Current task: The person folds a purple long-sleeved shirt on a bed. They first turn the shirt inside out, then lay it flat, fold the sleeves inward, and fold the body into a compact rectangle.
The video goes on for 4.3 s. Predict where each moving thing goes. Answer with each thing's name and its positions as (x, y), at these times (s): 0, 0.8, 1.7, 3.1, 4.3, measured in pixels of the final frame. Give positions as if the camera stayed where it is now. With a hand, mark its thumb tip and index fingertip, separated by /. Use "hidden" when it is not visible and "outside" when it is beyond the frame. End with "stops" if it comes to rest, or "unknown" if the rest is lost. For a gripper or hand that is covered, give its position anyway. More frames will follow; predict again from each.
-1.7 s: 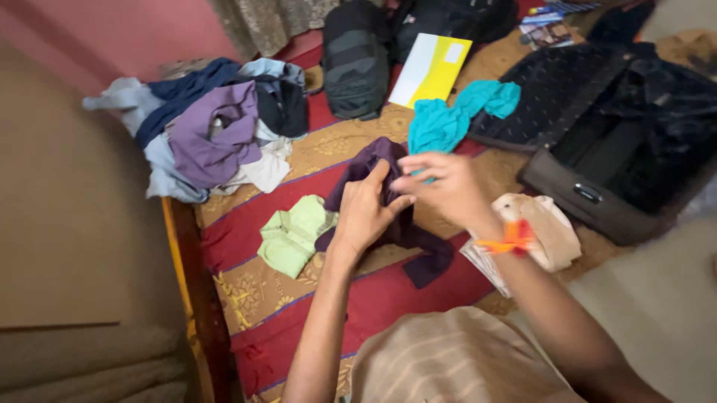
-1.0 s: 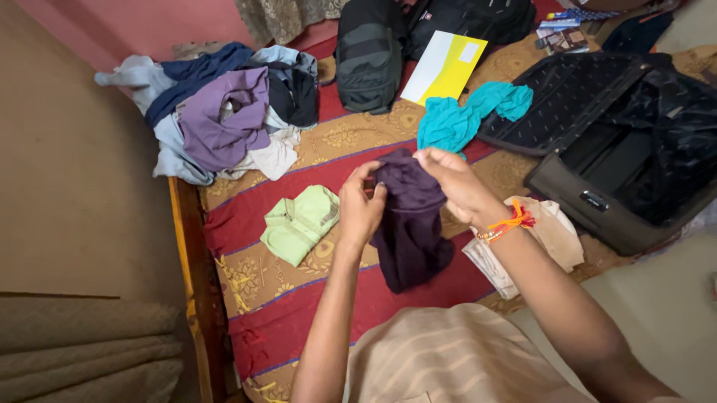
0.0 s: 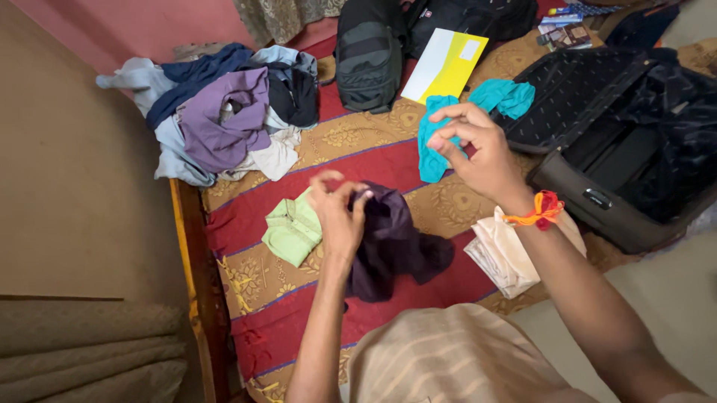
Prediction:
dark purple long-sleeved shirt: (392, 241) (384, 237) (400, 226) (391, 231) (388, 247)
left hand: (366, 193)/(362, 186) (349, 187)/(341, 176) (372, 165)/(380, 171) (372, 178)/(372, 170) (369, 179)/(366, 173)
right hand: (428, 152)/(428, 150) (400, 184)/(399, 175) (404, 179)/(413, 167) (406, 202)/(404, 190) (385, 210)/(378, 201)

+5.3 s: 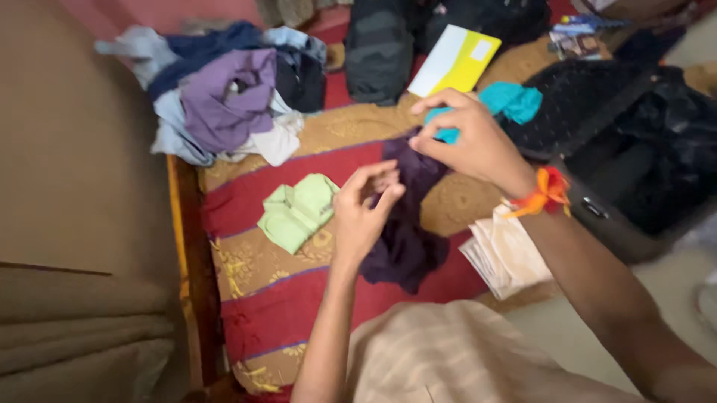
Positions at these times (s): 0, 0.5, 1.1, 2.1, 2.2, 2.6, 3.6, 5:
dark purple long-sleeved shirt: (406, 218) (396, 216) (394, 221) (411, 248) (416, 249) (416, 241) (431, 200) (403, 233)
left hand: (393, 187)/(386, 170) (372, 169)/(370, 171) (372, 176)/(382, 168) (405, 186)/(414, 155) (408, 190)/(418, 160) (412, 200)/(409, 163) (426, 199)/(411, 174) (385, 177)/(395, 174)
right hand: (415, 150)/(422, 147) (426, 147)/(425, 139) (437, 165)/(422, 163) (406, 174)/(400, 148) (408, 170)/(403, 150) (416, 174)/(402, 164) (451, 138)/(449, 142) (425, 190)/(428, 184)

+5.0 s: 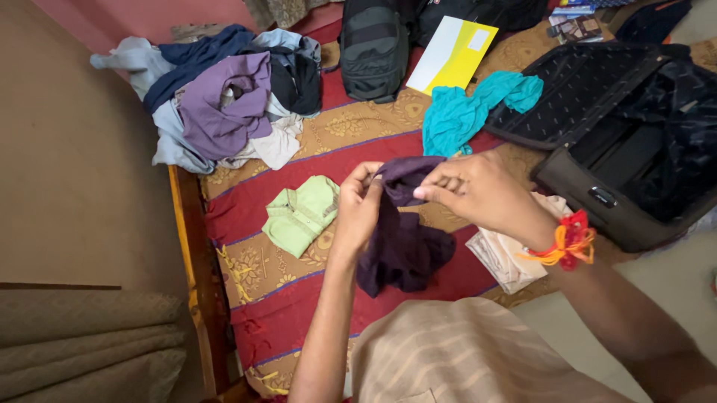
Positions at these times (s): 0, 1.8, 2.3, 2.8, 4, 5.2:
dark purple long-sleeved shirt: (401, 233) (412, 206) (465, 141) (504, 94) (345, 140) (445, 151)
left hand: (382, 176)/(392, 173) (401, 169)/(402, 167) (377, 199)/(344, 167) (363, 122)/(365, 125) outside (413, 171)/(402, 158)
right hand: (422, 189)/(425, 183) (450, 159)/(458, 135) unknown

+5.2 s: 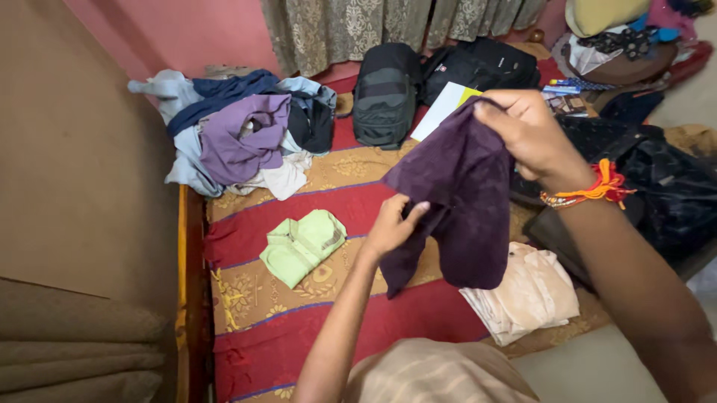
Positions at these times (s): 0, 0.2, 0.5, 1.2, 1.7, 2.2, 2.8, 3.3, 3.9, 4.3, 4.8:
dark purple long-sleeved shirt: (462, 190) (480, 199) (452, 224) (388, 223) (371, 247) (411, 282) (409, 277) (412, 279) (410, 283) (413, 287) (420, 289)
left hand: (429, 207)/(418, 195) (408, 201)/(417, 187) (381, 183)/(402, 161) (377, 198)/(362, 140) (303, 256)/(292, 233) (368, 254)/(357, 230) (397, 229)/(403, 226) (396, 245)/(397, 247) (402, 246)/(408, 243) (403, 250)/(408, 250) (415, 250)/(418, 253)
right hand: (481, 105)/(465, 112) (524, 95)/(510, 109) (504, 122)/(491, 125) (426, 239)/(423, 227) (435, 234)/(433, 225) (427, 234)/(431, 235) (478, 237)/(477, 234) (468, 244)/(462, 235) (429, 251)/(429, 244) (432, 257)/(427, 247) (435, 251)/(432, 246)

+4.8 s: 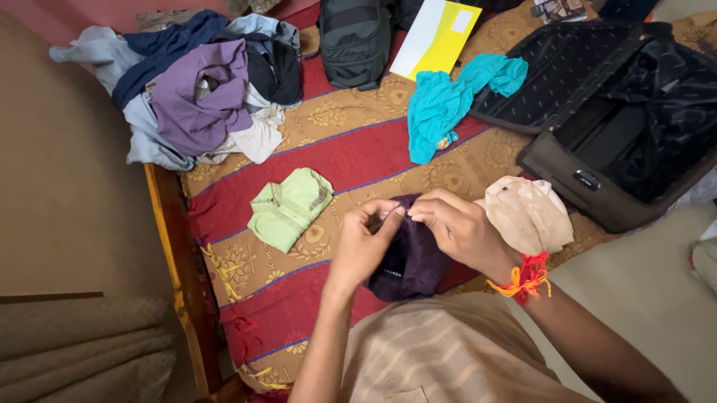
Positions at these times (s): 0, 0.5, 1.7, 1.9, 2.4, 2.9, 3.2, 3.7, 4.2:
dark purple long-sleeved shirt: (409, 255) (412, 253) (398, 240) (404, 239) (390, 248) (399, 227) (391, 228) (382, 236) (387, 251)
left hand: (400, 212)/(404, 214) (412, 223)/(408, 217) (401, 186)/(393, 174) (401, 183)/(397, 174) (390, 200)/(391, 190) (389, 191)/(393, 191) (381, 170)/(389, 172) (354, 174)/(370, 180) (380, 201)/(385, 202)
right hand: (421, 213)/(417, 209) (421, 213)/(417, 208) (414, 186)/(414, 181) (415, 184)/(415, 176) (398, 210)/(401, 183) (425, 159)/(422, 156) (413, 178)/(421, 170) (398, 209)/(395, 201) (398, 214)/(390, 206)

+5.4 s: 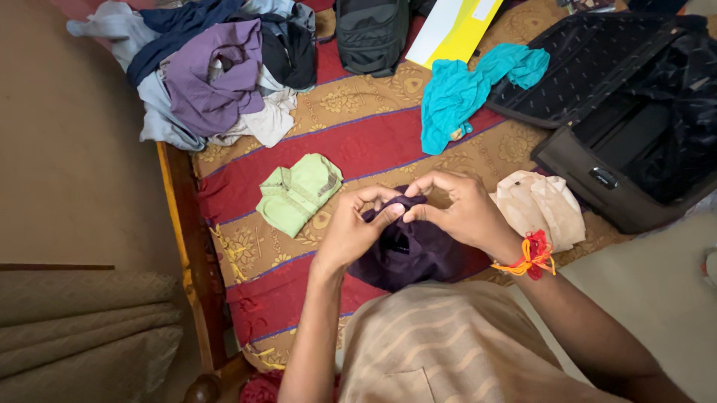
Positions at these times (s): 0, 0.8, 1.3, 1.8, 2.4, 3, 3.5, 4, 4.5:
dark purple long-sleeved shirt: (408, 246) (411, 244) (411, 243) (411, 242) (415, 230) (412, 234) (408, 239) (404, 239) (417, 243)
left hand: (403, 208)/(404, 203) (397, 203)/(404, 203) (398, 201)/(405, 200) (404, 200)/(406, 195) (408, 179)/(406, 164) (410, 188)/(408, 176) (402, 197)/(400, 188) (395, 192)/(393, 175) (410, 194)/(409, 176)
right hand: (408, 212)/(414, 195) (418, 201)/(418, 194) (415, 202)/(419, 194) (410, 201)/(415, 182) (416, 171)/(419, 165) (418, 180)/(420, 165) (414, 197)/(411, 180) (413, 187)/(416, 179) (425, 186)/(431, 181)

